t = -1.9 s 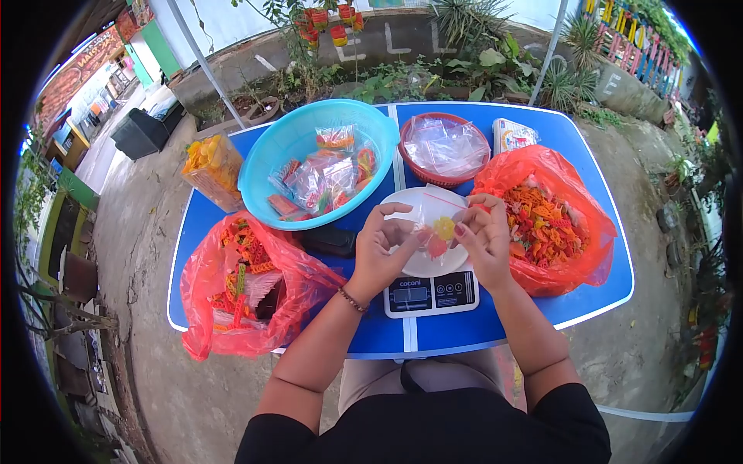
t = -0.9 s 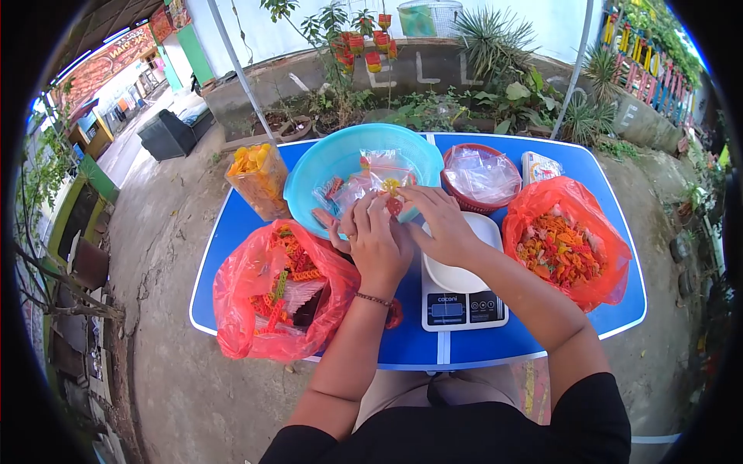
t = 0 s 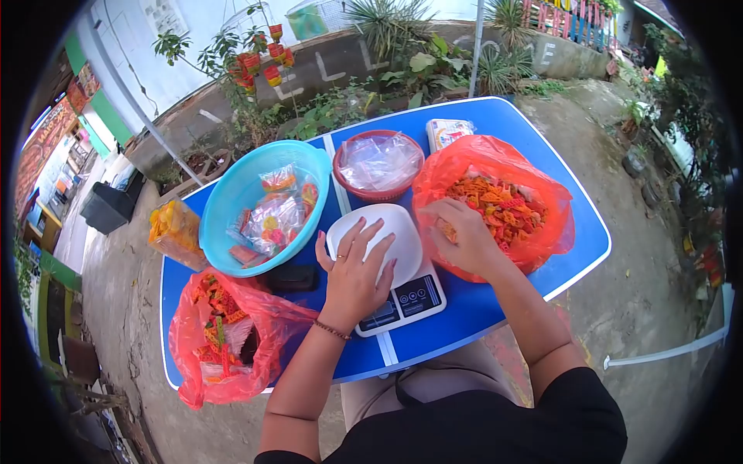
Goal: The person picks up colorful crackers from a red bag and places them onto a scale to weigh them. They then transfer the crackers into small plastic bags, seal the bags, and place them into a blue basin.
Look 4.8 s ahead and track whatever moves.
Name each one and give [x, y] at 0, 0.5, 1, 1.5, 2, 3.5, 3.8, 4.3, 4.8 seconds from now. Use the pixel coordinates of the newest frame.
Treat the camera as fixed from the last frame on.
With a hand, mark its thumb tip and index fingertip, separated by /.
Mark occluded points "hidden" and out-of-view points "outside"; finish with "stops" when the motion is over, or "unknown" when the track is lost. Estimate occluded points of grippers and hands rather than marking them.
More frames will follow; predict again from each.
left hand: [389, 264]/[394, 240] [487, 259]/[490, 248] [471, 265]/[469, 246] [466, 272]/[464, 246] [464, 269]/[459, 259] [472, 262]/[474, 261] [470, 246]/[470, 237] [369, 230]/[372, 224] [356, 240]/[362, 230]
right hand: [430, 234]/[424, 213] [521, 259]/[520, 233] [493, 253]/[491, 233] [490, 225]/[482, 204] [533, 239]/[520, 225] [500, 246]/[502, 240] [501, 237]/[500, 230] [400, 234]/[398, 227] [385, 236]/[382, 230]

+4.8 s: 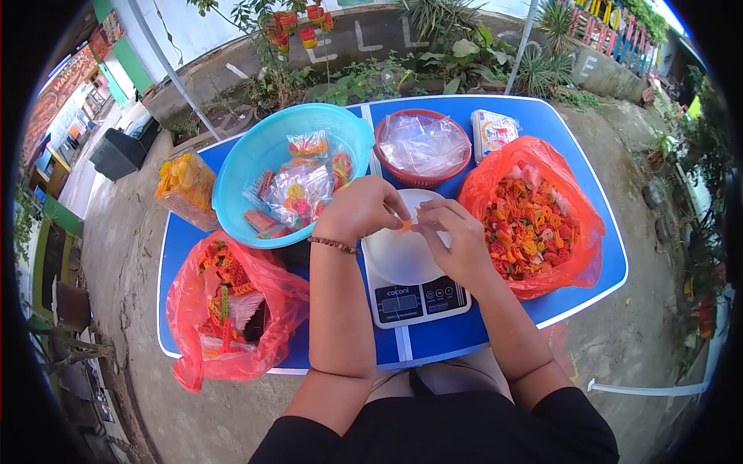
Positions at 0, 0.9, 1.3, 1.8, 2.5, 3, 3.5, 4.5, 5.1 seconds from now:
small clear zip bag: hidden hidden hidden hidden [410, 159] [424, 175] [414, 234] [408, 258] [413, 248]
left hand: [391, 225]/[399, 215] [402, 216]/[410, 210] [402, 215]/[407, 208] [406, 177]/[413, 159] [397, 169]/[400, 140] [418, 151]/[427, 148] [406, 234]/[392, 218] [429, 273]/[423, 227] [422, 265]/[420, 226]
right hand: [425, 227]/[424, 220] [441, 222]/[440, 216] [441, 229]/[438, 218] [437, 217]/[432, 207] [426, 160]/[414, 155] [456, 180]/[443, 158] [437, 230]/[434, 217] [421, 263]/[417, 250] [423, 252]/[419, 243]

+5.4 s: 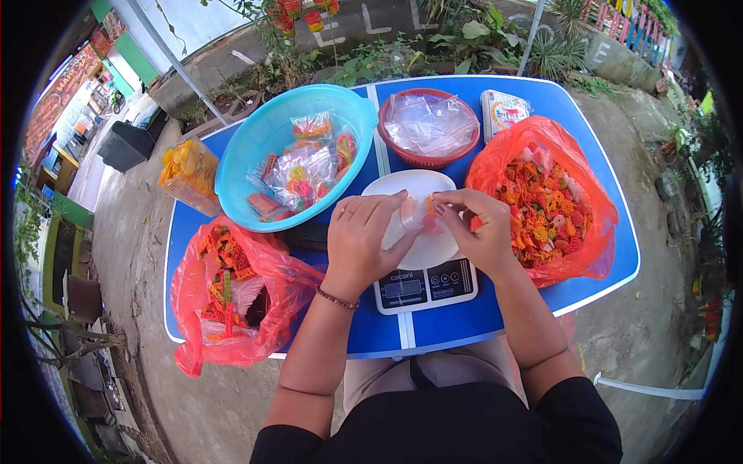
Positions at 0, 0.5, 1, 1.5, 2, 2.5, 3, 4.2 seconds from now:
small clear zip bag: [412, 215] [404, 218] [406, 214] [399, 214] [406, 220] [391, 215] [396, 215] [418, 223]
pink cracker: [410, 217] [408, 218] [406, 220] [399, 215] [400, 230] [375, 231] hidden [420, 248]
orange cracker: [407, 204] [407, 204] [407, 204] [431, 196] hidden hidden hidden hidden
left hand: [413, 231]/[404, 196] [411, 229]/[399, 193] [422, 232]/[403, 191] [418, 226]/[391, 183] [423, 230]/[408, 190] [408, 216]/[377, 173] [410, 219]/[385, 175] [422, 235]/[420, 212]
right hand: [436, 215]/[433, 200] [433, 217]/[434, 204] [443, 210]/[439, 195] [444, 202]/[442, 198] [432, 220]/[426, 207] [427, 234]/[416, 222] [431, 218]/[428, 208] [432, 228]/[425, 215]

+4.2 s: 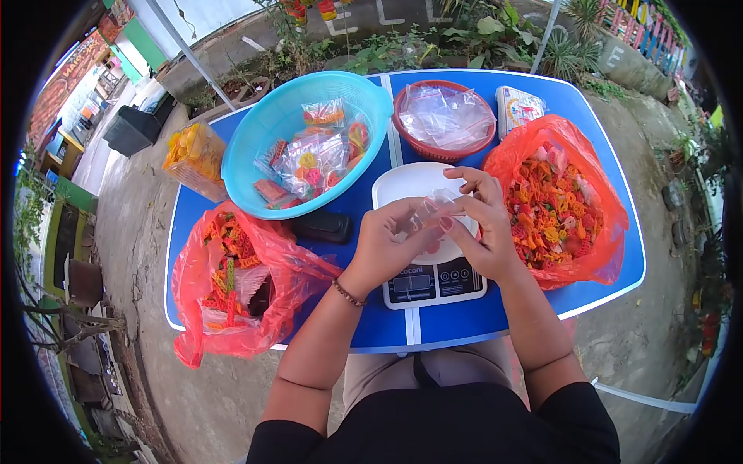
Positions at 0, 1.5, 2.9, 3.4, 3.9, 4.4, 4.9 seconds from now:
small clear zip bag: [432, 217] [443, 231] [435, 184] [354, 143] [312, 161] [320, 152] [320, 152]
pink cracker: [432, 242] hidden [433, 214] [338, 170] hidden hidden hidden
orange cracker: hidden hidden [427, 200] [330, 157] hidden hidden hidden
orange cracker: hidden hidden [435, 202] [341, 158] hidden hidden hidden
left hand: [435, 229]/[434, 205] [439, 225]/[434, 222] [417, 212]/[416, 186] [339, 190]/[335, 158] [297, 189]/[281, 170] [429, 222]/[449, 192] [526, 243]/[530, 231]
right hand: [446, 223]/[440, 209] [456, 227]/[458, 223] [447, 214]/[457, 201] [380, 175]/[352, 155] [316, 179]/[298, 170] [513, 215]/[505, 203] [572, 270]/[578, 249]

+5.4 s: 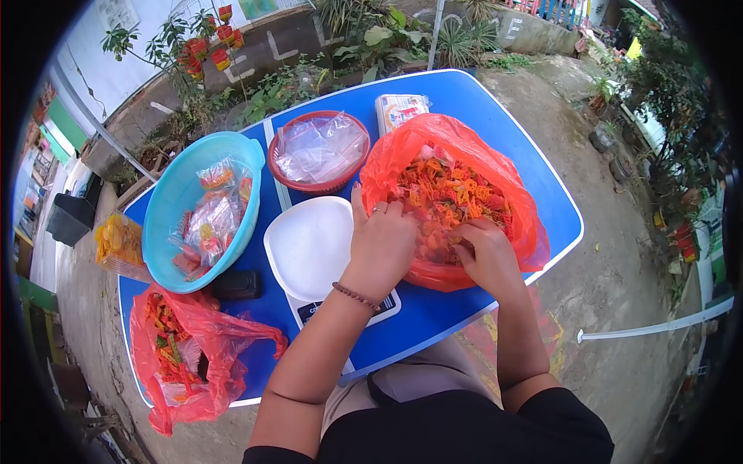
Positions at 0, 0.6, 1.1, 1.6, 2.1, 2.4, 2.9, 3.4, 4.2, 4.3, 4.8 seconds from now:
red flower-shaped cracker: hidden hidden hidden [310, 234] [308, 250] stops
yellow flower-shaped cracker: hidden hidden hidden [344, 226] [327, 242] stops
left hand: [404, 244]/[403, 227] [391, 228]/[398, 224] [386, 223]/[394, 218] [304, 232]/[309, 225] [304, 239]/[308, 225] [355, 237]/[362, 223] [442, 266]/[447, 248] [419, 253]/[416, 237] [402, 255]/[397, 248] [401, 265]/[396, 254] [418, 282]/[421, 242]
right hand: [465, 246]/[457, 237] [454, 232]/[443, 220] [439, 228]/[430, 215] [353, 228]/[344, 217] [335, 235]/[327, 227] [398, 217]/[393, 208] [490, 204]/[480, 186] [483, 220]/[478, 203] [473, 242]/[465, 224] [474, 242]/[468, 218] [482, 279]/[479, 233]

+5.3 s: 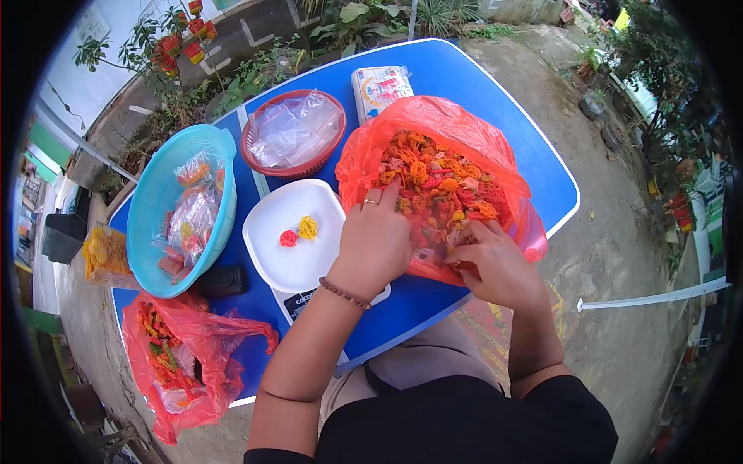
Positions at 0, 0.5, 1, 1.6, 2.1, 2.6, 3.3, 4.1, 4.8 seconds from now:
red plastic bag of small colorful crackers: [437, 188] [434, 183] [439, 185] [445, 187] [442, 187] [445, 185] [426, 168] [430, 176] [424, 181]
green cracker: hidden hidden hidden hidden hidden hidden hidden [430, 158] [294, 257]
left hand: [401, 244]/[405, 233] [410, 237]/[416, 215] [426, 253]/[420, 219] [427, 249]/[428, 200] [422, 248]/[414, 208] [423, 211]/[411, 183] [410, 182]/[389, 135] [391, 187]/[403, 166] [267, 249]/[271, 229]
right hand: [465, 275]/[450, 261] [462, 227]/[468, 187] [492, 207]/[493, 181] [474, 211]/[460, 184] [474, 206]/[461, 190] [499, 156]/[486, 140] [444, 148]/[437, 127] [440, 168]/[425, 153] [303, 234]/[290, 231]

